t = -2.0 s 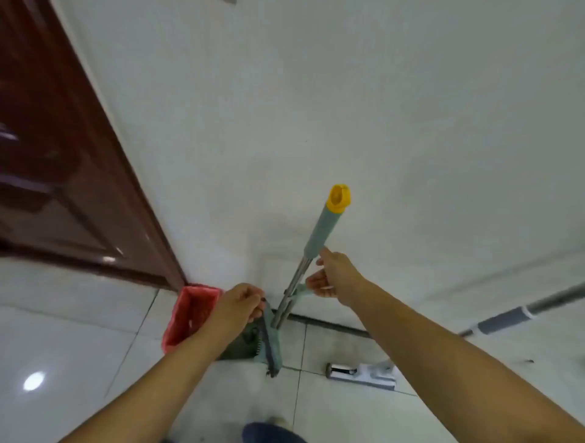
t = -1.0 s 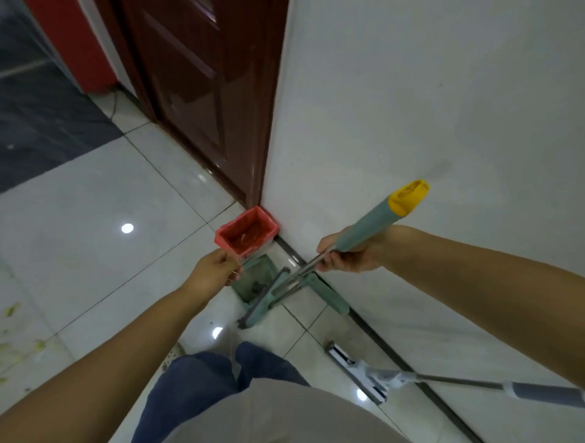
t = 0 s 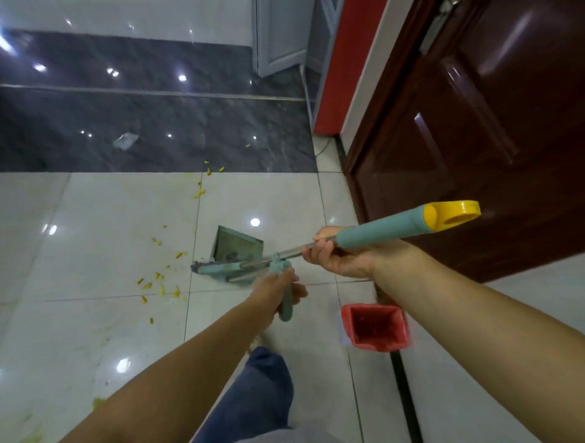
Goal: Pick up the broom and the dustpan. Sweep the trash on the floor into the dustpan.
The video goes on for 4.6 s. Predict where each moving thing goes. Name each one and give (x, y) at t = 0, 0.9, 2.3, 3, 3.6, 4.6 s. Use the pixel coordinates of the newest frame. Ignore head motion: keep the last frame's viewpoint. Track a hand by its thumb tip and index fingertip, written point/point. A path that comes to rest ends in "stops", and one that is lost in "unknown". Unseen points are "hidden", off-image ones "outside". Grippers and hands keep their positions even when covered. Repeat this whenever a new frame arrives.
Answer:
green broom with yellow-tipped handle: (291, 253) (241, 86) (235, 57) (198, 66) (192, 45) (136, 30)
green long-handled dustpan: (235, 253) (175, 114) (152, 58) (146, 64) (127, 64) (91, 47)
bunch of yellow scraps: (161, 281) (161, 281) (161, 281) (186, 166) (171, 176) (171, 176)
left hand: (292, 269)/(297, 280) (234, 116)/(231, 123) (169, 52)/(172, 60) (161, 58)/(168, 67) (136, 58)/(144, 66) (84, 40)/(94, 46)
right hand: (313, 246)/(306, 244) (254, 91)/(257, 86) (238, 66)/(237, 63) (211, 67)/(211, 61) (198, 52)/(197, 51) (147, 36)/(148, 30)

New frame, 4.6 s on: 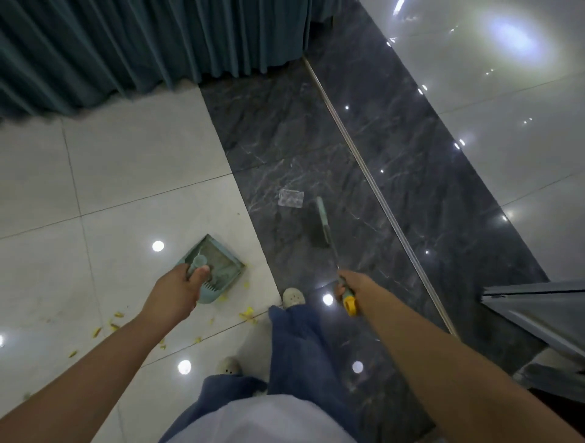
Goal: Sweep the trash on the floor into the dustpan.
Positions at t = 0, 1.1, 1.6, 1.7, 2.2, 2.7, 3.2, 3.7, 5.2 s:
green broom with yellow-tipped handle: (335, 258) (276, 196) (191, 295) (191, 302) (218, 323) (199, 389) (325, 420) outside outside
green long-handled dustpan: (213, 267) (200, 241) (100, 345) (85, 365) (61, 425) outside outside outside outside
clear plastic wrapper: (291, 198) (291, 198) (193, 267) (120, 318) (109, 353) (96, 425) (108, 377) stops
bunch of yellow scraps: (247, 313) (247, 313) (247, 313) (247, 313) (247, 313) (171, 340) outside outside outside
left hand: (206, 264)/(197, 287) (183, 258)/(185, 278) (79, 364)/(85, 386) (69, 380)/(72, 403) outside outside outside outside outside
right hand: (337, 275)/(340, 282) (281, 209)/(282, 210) (213, 307)/(218, 312) (216, 316)/(215, 320) (228, 337)/(228, 343) (213, 402)/(216, 410) (319, 430)/outside outside outside

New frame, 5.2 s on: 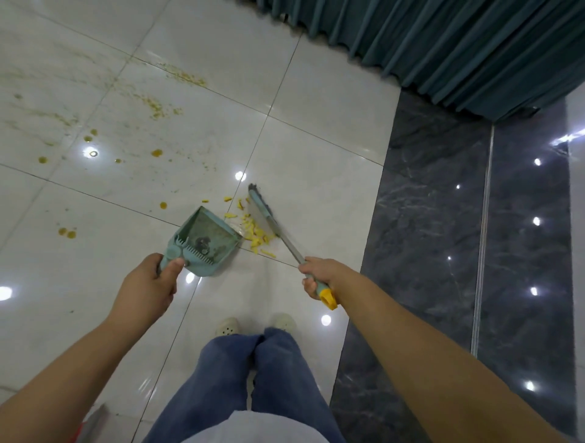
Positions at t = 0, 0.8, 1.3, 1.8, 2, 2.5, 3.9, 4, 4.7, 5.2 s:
green broom with yellow-tipped handle: (290, 246) (277, 202) (277, 217) (232, 248) (184, 289) (235, 285) (293, 256) (300, 254) (347, 262) (327, 297)
green long-handled dustpan: (204, 242) (181, 239) (182, 261) (130, 314) (82, 366) (68, 407) (212, 335) (227, 325) (290, 312) (296, 308)
bunch of yellow scraps: (255, 232) (254, 221) (259, 229) (234, 246) (234, 246) (235, 261) (268, 248) (268, 248) (268, 248) (281, 272)
left hand: (180, 256)/(173, 279) (167, 259)/(172, 279) (164, 280)/(175, 297) (89, 344)/(105, 361) (48, 400)/(63, 417) (45, 432)/outside (193, 353)/(188, 378) (211, 345)/(205, 368) (271, 320)/(273, 341) (276, 304)/(278, 322)
right hand: (302, 270)/(300, 267) (299, 221)/(291, 213) (313, 228)/(300, 219) (272, 265)/(262, 255) (214, 283)/(219, 289) (264, 274)/(262, 280) (306, 277)/(303, 271) (312, 277)/(306, 270) (367, 283)/(361, 268) (349, 318)/(341, 306)

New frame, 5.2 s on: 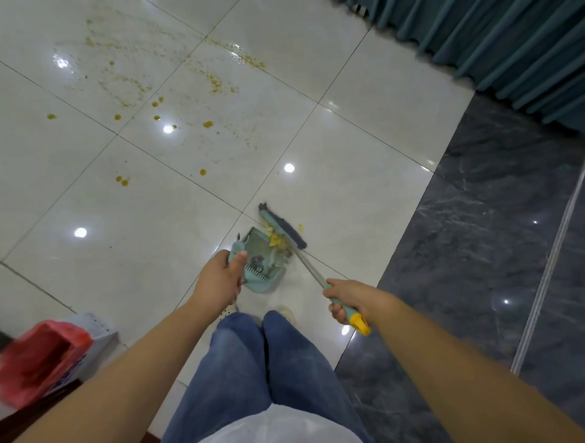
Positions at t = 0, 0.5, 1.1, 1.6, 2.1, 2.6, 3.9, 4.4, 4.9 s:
green broom with yellow-tipped handle: (311, 269) (313, 257) (304, 268) (334, 260) (269, 301) (263, 292) (173, 337) stops
green long-handled dustpan: (263, 260) (249, 264) (230, 286) (230, 295) (206, 300) (151, 326) (87, 361) (64, 373) (61, 377)
bunch of yellow scraps: (276, 239) (247, 255) (227, 277) (229, 289) (205, 297) (146, 322) (80, 357) (56, 370) (52, 375)
left hand: (243, 249)/(241, 269) (223, 266)/(222, 285) (197, 288)/(197, 307) (196, 295)/(191, 315) (175, 289)/(171, 308) (116, 324)/(106, 345) (38, 379)/(34, 399) (11, 401)/(7, 426) (14, 415)/(15, 430)
right hand: (327, 294)/(325, 283) (331, 279)/(327, 262) (335, 293)/(323, 284) (349, 283)/(348, 268) (295, 320)/(290, 310) (276, 314)/(279, 300) (202, 366)/(205, 351) (184, 359)/(193, 341) (201, 365)/(206, 349)

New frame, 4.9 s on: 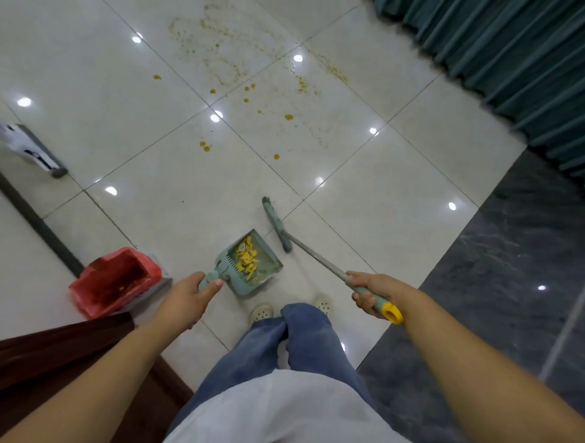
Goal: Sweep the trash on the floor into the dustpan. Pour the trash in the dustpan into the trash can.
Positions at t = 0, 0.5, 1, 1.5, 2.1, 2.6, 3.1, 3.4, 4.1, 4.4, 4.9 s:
green broom with yellow-tipped handle: (322, 260) (360, 278) (294, 265) (320, 194) (322, 123) (245, 101) (208, 87) (207, 70) (202, 44) (196, 42) (195, 44)
green long-handled dustpan: (250, 263) (259, 273) (250, 267) (241, 220) (255, 148) (179, 103) (132, 101) (131, 102) (113, 142) (102, 142) (106, 135)
clear plastic wrapper: hidden hidden hidden hidden hidden (145, 179) (94, 228) (88, 257) (106, 252) (112, 251) (120, 248)
bunch of yellow scraps: (246, 258) (256, 268) (246, 263) (235, 215) (248, 147) (172, 101) (124, 101) (123, 102) (124, 133) (125, 139) (135, 135)
left hand: (219, 279)/(211, 293) (221, 280)/(211, 293) (222, 274)/(211, 283) (213, 231)/(210, 243) (236, 189)/(245, 195) (178, 174)/(200, 178) (204, 166)/(223, 173) (182, 113)/(187, 122) (188, 99)/(172, 122) (202, 100)/(182, 119) (229, 133)/(214, 148)
right hand: (349, 284)/(344, 277) (369, 296)/(371, 302) (316, 285)/(312, 276) (341, 204)/(338, 209) (346, 125)/(353, 126) (266, 94)/(274, 93) (223, 77)/(228, 73) (220, 56)/(226, 50) (216, 31)/(218, 26) (211, 26)/(212, 20) (204, 31)/(207, 24)

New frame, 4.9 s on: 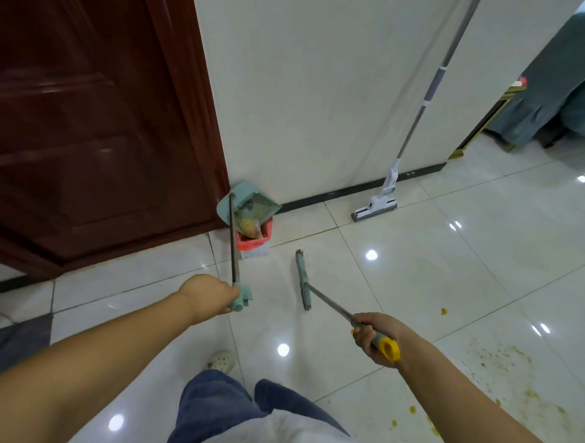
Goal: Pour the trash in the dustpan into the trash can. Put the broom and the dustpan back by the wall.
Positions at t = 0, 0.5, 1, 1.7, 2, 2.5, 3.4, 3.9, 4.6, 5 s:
green broom with yellow-tipped handle: (335, 306) (325, 298) (319, 298) (320, 295) (327, 302) (324, 323) (293, 270) (305, 252) (292, 264) (283, 261)
green long-handled dustpan: (247, 209) (239, 202) (246, 195) (243, 216) (255, 236) (260, 276) (255, 256) (248, 255) (252, 246) (247, 247)
left hand: (234, 304)/(231, 287) (217, 305)/(215, 293) (197, 304)/(200, 296) (223, 305)/(214, 289) (230, 272)/(214, 273) (241, 259)/(236, 262) (243, 254)/(237, 263) (239, 241)/(236, 251) (236, 241)/(230, 250) (233, 242)/(228, 249)
right hand: (351, 322)/(354, 326) (345, 315)/(346, 318) (338, 315)/(339, 318) (336, 313)/(338, 316) (341, 315)/(342, 318) (334, 340)/(333, 345) (315, 275)/(302, 268) (343, 247)/(328, 246) (295, 282)/(291, 288) (303, 283)/(299, 286)

